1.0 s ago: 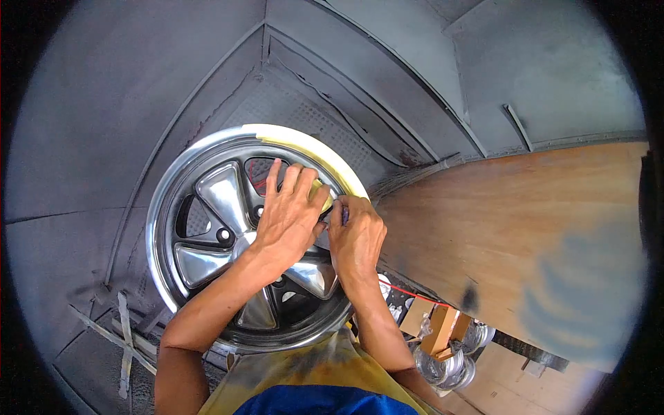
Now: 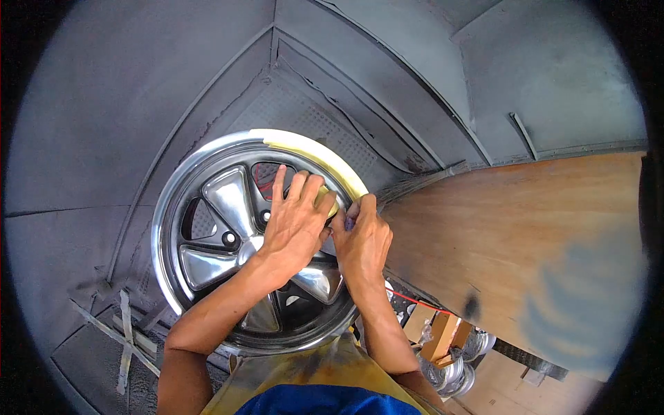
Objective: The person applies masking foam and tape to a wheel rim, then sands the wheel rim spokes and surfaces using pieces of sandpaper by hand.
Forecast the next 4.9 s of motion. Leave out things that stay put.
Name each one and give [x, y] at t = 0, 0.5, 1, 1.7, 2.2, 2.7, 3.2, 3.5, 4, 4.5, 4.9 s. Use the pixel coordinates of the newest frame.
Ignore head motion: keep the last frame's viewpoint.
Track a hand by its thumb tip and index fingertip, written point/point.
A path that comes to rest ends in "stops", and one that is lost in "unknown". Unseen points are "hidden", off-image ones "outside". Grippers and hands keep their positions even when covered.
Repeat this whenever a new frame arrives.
small purple piece of sandpaper: [350, 222] [367, 232] [350, 273] [342, 268] [349, 257] [351, 260] [343, 264] [352, 240] [345, 229] stops
left hand: [321, 229]/[332, 193] [325, 233]/[336, 200] [335, 263]/[335, 244] [329, 271]/[326, 261] [333, 261]/[334, 258] [336, 257]/[338, 244] [333, 262]/[333, 256] [325, 237]/[330, 214] [315, 231]/[313, 201] stops
right hand: [344, 211]/[356, 210] [357, 220]/[372, 221] [345, 257]/[353, 255] [341, 272]/[347, 263] [352, 259]/[356, 251] [349, 262]/[349, 257] [340, 268]/[342, 259] [353, 240]/[358, 233] [346, 229]/[353, 226] stops

